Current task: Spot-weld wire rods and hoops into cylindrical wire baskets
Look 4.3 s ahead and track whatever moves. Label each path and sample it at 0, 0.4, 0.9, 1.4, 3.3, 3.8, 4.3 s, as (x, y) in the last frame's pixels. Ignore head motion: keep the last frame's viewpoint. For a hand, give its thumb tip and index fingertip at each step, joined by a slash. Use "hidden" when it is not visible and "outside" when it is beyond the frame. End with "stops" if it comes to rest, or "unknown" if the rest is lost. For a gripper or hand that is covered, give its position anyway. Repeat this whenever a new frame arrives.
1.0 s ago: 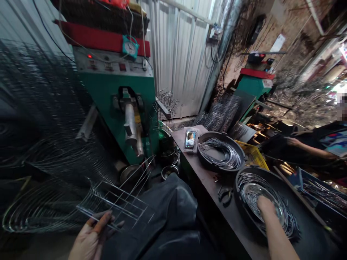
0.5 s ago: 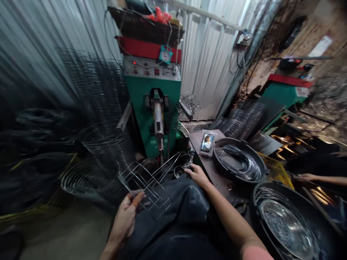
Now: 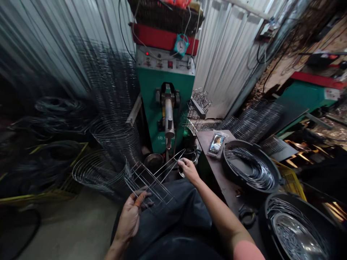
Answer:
wire basket frame: (151, 181) (149, 177) (150, 174) (149, 172) (162, 191) (161, 186) (157, 186)
left hand: (145, 194)/(145, 193) (142, 188)/(142, 187) (143, 181)/(143, 180) (145, 175)/(144, 175) (155, 224)/(154, 211) (155, 197)/(149, 192) (150, 193)/(145, 192)
right hand: (178, 161)/(179, 167) (175, 157)/(175, 162) (173, 154)/(174, 158) (171, 149)/(173, 153) (271, 209)/(268, 207) (285, 245)/(280, 243) (301, 252)/(300, 253)

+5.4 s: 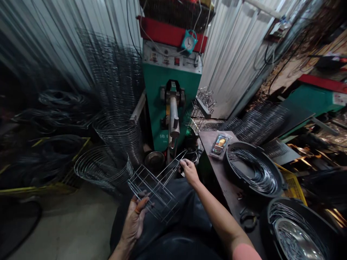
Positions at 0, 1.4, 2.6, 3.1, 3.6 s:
wire basket frame: (155, 188) (155, 177) (100, 214) hidden hidden
left hand: (146, 199)/(143, 196) (149, 183)/(144, 183) (67, 244)/(70, 236) unknown
right hand: (180, 160)/(180, 167) (177, 169)/(175, 170) unknown

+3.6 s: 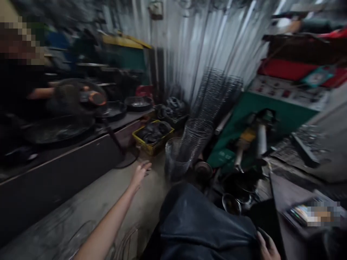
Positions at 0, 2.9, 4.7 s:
left hand: (149, 165)/(148, 162) (173, 150)/(173, 147) unknown
right hand: (262, 236)/(260, 232) (243, 225)/(242, 224) outside/(281, 232)

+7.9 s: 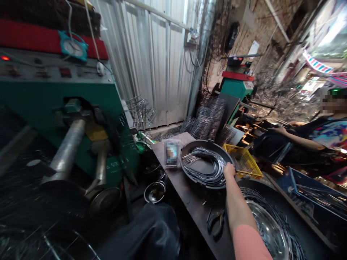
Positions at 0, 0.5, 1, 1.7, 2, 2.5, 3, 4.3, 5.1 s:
wire basket frame: hidden hidden outside outside outside outside outside outside (28, 255)
bunch of U-shaped wire rods: hidden (220, 163) (185, 164) (89, 235) outside outside outside outside (77, 216)
right hand: (228, 166)/(227, 165) (226, 153)/(226, 152) (195, 164)/(193, 159) (115, 227)/(117, 224) (91, 251)/(91, 250) outside outside outside/(86, 255) (109, 185)/(108, 184)

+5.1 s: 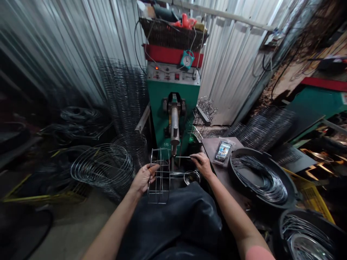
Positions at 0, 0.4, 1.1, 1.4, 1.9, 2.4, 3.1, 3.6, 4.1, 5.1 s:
wire basket frame: (160, 176) (165, 173) (166, 170) (165, 169) (166, 169) (166, 170) (166, 166) (166, 165) (166, 167) (169, 198)
bunch of U-shaped wire rods: (178, 168) (177, 167) (178, 164) (177, 162) (178, 164) (179, 165) (178, 161) (178, 159) (179, 161) (191, 201)
left hand: (160, 167)/(155, 167) (165, 164)/(161, 165) (167, 160)/(163, 161) (167, 159)/(163, 159) (167, 159)/(163, 159) (167, 160)/(163, 161) (166, 156)/(162, 157) (167, 154)/(162, 155) (166, 158)/(162, 158) (161, 232)/(164, 207)
right hand: (192, 158)/(190, 157) (187, 160)/(185, 160) (187, 157)/(185, 157) (187, 156)/(185, 156) (179, 164)/(178, 158) (189, 160)/(187, 161) (187, 158)/(185, 159) (187, 155)/(185, 156) (188, 161)/(188, 158) unknown

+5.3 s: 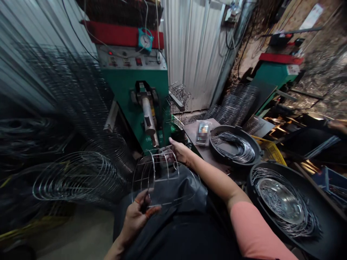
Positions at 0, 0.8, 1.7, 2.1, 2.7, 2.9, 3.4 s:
wire basket frame: (158, 177) (149, 167) (151, 159) (151, 161) (151, 157) stops
bunch of U-shaped wire rods: (180, 177) (162, 158) (162, 151) (162, 152) (162, 148) (162, 147) (161, 145)
left hand: (157, 205)/(151, 190) (144, 161)/(141, 161) (148, 149)/(146, 151) (148, 149)/(146, 152) (147, 148)/(145, 150) (147, 147)/(145, 149) (147, 144)/(144, 148)
right hand: (171, 138)/(163, 148) (166, 152)/(166, 152) (165, 143)/(166, 145) (166, 147)/(167, 144) (165, 146)/(169, 147) (165, 145)/(168, 146) (164, 142)/(167, 143)

